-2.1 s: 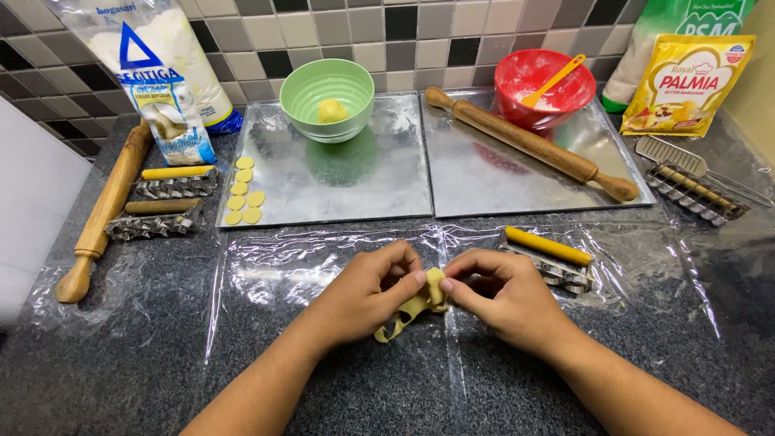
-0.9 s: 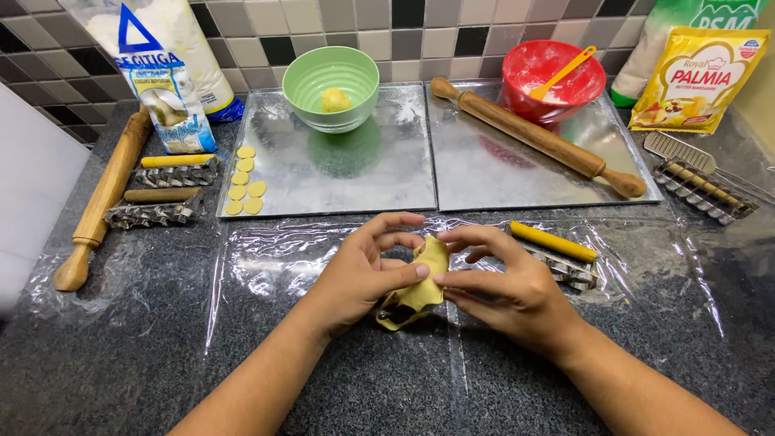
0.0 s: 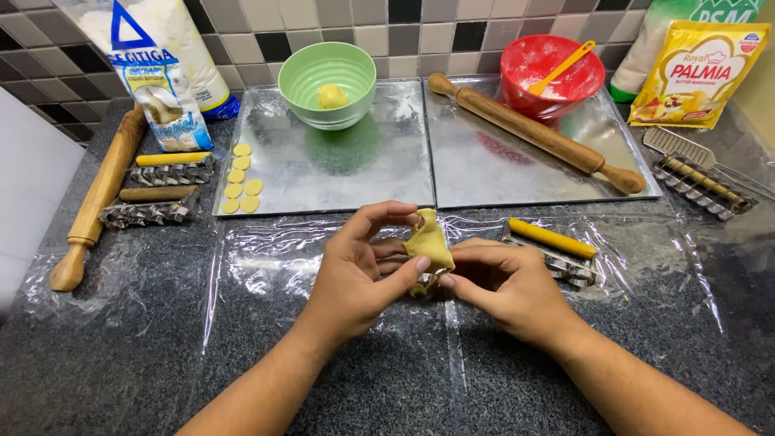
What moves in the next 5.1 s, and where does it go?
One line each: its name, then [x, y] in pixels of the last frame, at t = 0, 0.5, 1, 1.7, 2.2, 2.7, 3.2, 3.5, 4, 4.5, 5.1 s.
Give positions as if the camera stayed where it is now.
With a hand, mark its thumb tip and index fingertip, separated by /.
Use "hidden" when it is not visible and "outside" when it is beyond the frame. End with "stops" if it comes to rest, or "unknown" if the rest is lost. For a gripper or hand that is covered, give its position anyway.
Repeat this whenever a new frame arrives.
flat yellow dough sheet: [429, 246] [426, 244] [404, 230] [424, 257] [395, 226] [429, 242] [451, 266] [462, 267] [475, 245] [494, 222] [491, 226]
clump of stringy dough scraps: hidden hidden hidden hidden hidden hidden hidden hidden hidden [438, 302] [453, 298]
left hand: [427, 262]/[414, 208] [418, 254]/[401, 202] [396, 234]/[379, 190] [415, 253]/[404, 202] [381, 226]/[366, 187] [387, 256]/[399, 204] [411, 295]/[435, 214] [436, 289]/[446, 229] [443, 291]/[448, 242] [440, 319]/[466, 265] [458, 327]/[471, 278]
right hand: [447, 280]/[440, 264] [436, 285]/[431, 288] [432, 297]/[425, 299] [443, 284]/[440, 279] [429, 313]/[429, 310] [433, 306]/[433, 301] [453, 288]/[459, 227] [444, 284]/[454, 277] [463, 256]/[469, 235] [483, 227]/[493, 208] [479, 230]/[486, 214]

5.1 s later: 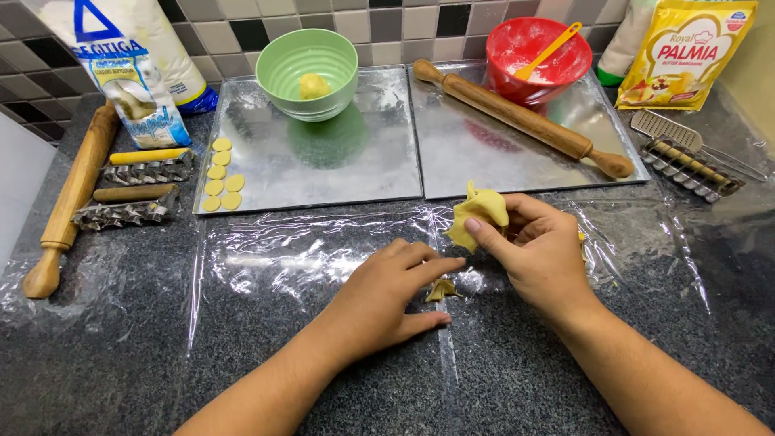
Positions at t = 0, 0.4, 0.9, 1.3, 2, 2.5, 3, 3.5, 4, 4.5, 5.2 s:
flat yellow dough sheet: [477, 216] [451, 247] [418, 254] [403, 290] [395, 261] [373, 245] [353, 217] [382, 228] [379, 231] [382, 222] [345, 207]
clump of stringy dough scraps: [441, 289] [354, 294] [357, 302] [361, 311] stops
left hand: [446, 319]/[458, 268] [385, 298]/[372, 297] [408, 256]/[407, 251] [393, 275]/[397, 273] [416, 289]/[391, 254] [403, 265]/[372, 238] [365, 222]/[345, 206] [398, 247]/[364, 217] [415, 240]/[366, 219] [385, 238]/[358, 215] [348, 219]/[318, 199]
right hand: [465, 220]/[472, 203] [448, 257]/[445, 237] [431, 280]/[442, 249] [435, 314]/[399, 272] [438, 277]/[428, 259] [446, 257]/[439, 258] [422, 299]/[399, 285] [428, 284]/[431, 264] [426, 282]/[421, 279] [423, 276]/[420, 275] [425, 290]/[426, 275]

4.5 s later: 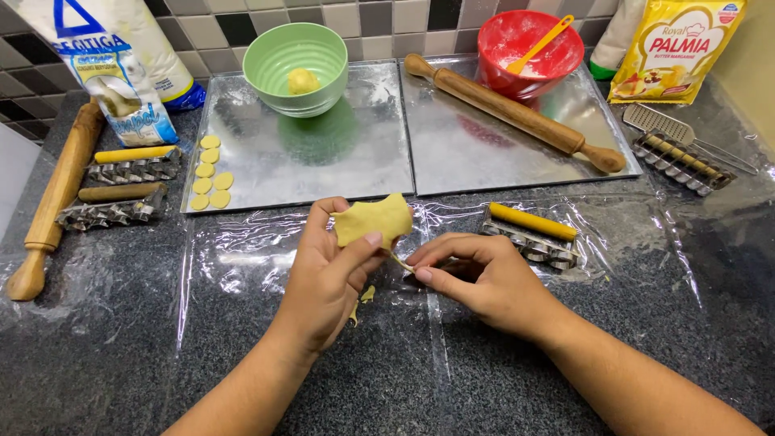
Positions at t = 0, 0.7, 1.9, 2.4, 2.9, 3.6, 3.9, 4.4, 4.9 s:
flat yellow dough sheet: [373, 220] [336, 206] [448, 237] [451, 240] [422, 320] [415, 273] [421, 273] [406, 272] [402, 273]
yellow-handled round cookie cutter: [530, 235] [530, 235] [530, 235] [530, 235] [530, 235] [530, 235] [523, 233] [486, 254] [463, 265]
clump of stringy dough scraps: [355, 310] [355, 310] [354, 307] [332, 320] [313, 323] [280, 329] stops
left hand: [376, 237]/[349, 213] [338, 218]/[309, 198] [377, 342]/[379, 298] [321, 325]/[328, 331] [419, 341]/[431, 311] [401, 269]/[412, 243] [404, 276]/[423, 245] [416, 289]/[424, 225] [413, 286]/[429, 227]
right hand: [415, 275]/[412, 274] [418, 289]/[419, 273] [449, 240]/[452, 227] [452, 243]/[455, 236] [433, 322]/[431, 312] [463, 231]/[465, 214] [535, 209]/[533, 201] [478, 255]/[471, 232] [454, 272]/[456, 255]

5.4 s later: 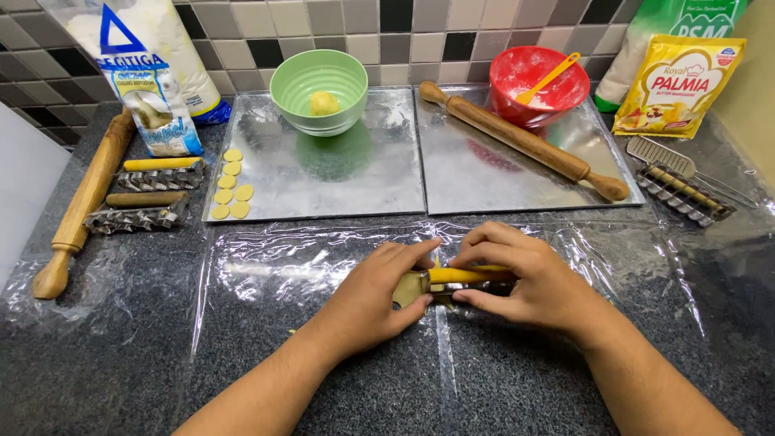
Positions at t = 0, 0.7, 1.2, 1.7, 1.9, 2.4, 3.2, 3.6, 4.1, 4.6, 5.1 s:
flat yellow dough sheet: [409, 289] [412, 291] [412, 288] [423, 288] [425, 290] [418, 291] [420, 290] [413, 290] [415, 285] [423, 283] [428, 294]
yellow-handled round cookie cutter: [470, 282] [467, 282] [466, 284] [499, 242] [505, 243] stops
round dough disc: hidden hidden hidden hidden hidden hidden hidden hidden [441, 270] [444, 271] [487, 227]
left hand: [424, 300]/[440, 243] [422, 301]/[436, 239] [408, 293]/[417, 248] [411, 287]/[412, 274] [413, 281]/[416, 277] [422, 290]/[430, 268] [433, 299]/[438, 259] [441, 300]/[428, 254] [438, 290]/[433, 290] [436, 287]/[436, 287] [445, 321]/[442, 297]
right hand: [456, 293]/[454, 269] [455, 283]/[464, 282] [459, 291]/[458, 276] [498, 232]/[497, 219] [507, 218]/[503, 216] [443, 288]/[418, 241] [452, 286]/[430, 242] [439, 293]/[422, 248] [442, 276]/[442, 235] [443, 280]/[435, 240] [481, 234]/[487, 207]

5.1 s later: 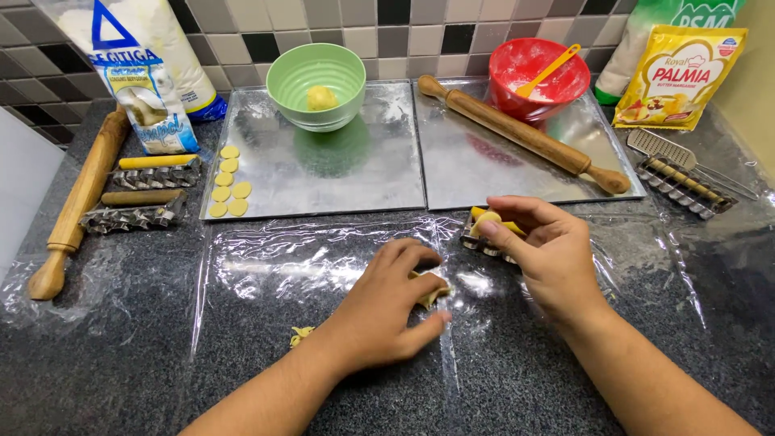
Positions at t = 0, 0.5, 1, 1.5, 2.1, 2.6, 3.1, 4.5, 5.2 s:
flat yellow dough sheet: [430, 291] [412, 285] stops
round dough disc: [488, 222] [442, 261] [432, 262] [428, 267] [408, 247] [319, 209] [247, 178] stops
left hand: [447, 317]/[444, 293] [441, 277]/[445, 261] [431, 261]/[430, 250] [430, 268]/[413, 223] [404, 248]/[394, 213] [246, 185]/[223, 163] [236, 186]/[252, 176] [221, 175]/[228, 160] [277, 199]/[272, 175]
right hand: [483, 228]/[488, 202] [444, 266]/[446, 255] [434, 269]/[437, 259] [427, 309]/[421, 239] [431, 333]/[428, 219] [433, 306]/[421, 235] [433, 305]/[419, 250] [431, 300]/[420, 251] [432, 292]/[426, 252]

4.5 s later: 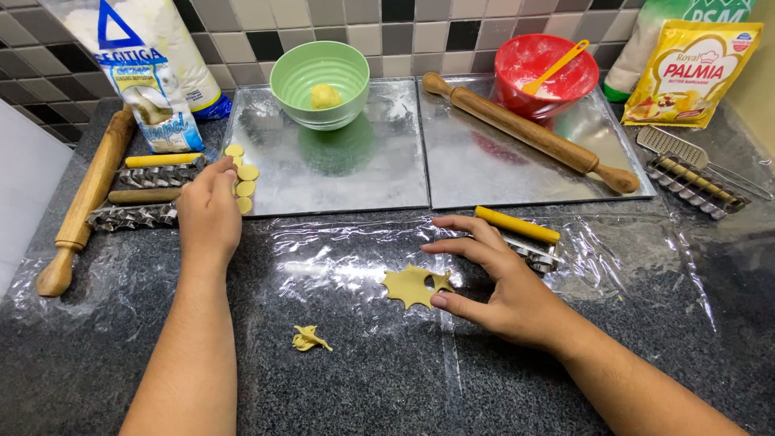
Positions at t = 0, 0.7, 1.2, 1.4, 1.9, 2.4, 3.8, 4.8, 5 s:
small torn dough piece: hidden hidden hidden hidden hidden hidden [435, 280] [486, 220] [458, 237]
left hand: [225, 174]/[232, 160] [280, 199]/[275, 175] [253, 201]/[221, 142] [270, 198]/[246, 144] [270, 205]/[237, 141] [258, 205]/[221, 137] [432, 301]/[427, 267] [435, 305]/[438, 283] [426, 282]/[428, 232]
right hand: [434, 302]/[423, 252] [435, 293]/[429, 252] [436, 286]/[429, 251] [436, 287]/[428, 250] [435, 286]/[428, 251] [436, 288]/[427, 252] [438, 291]/[428, 279] [498, 225]/[500, 216] [472, 249]/[469, 236]

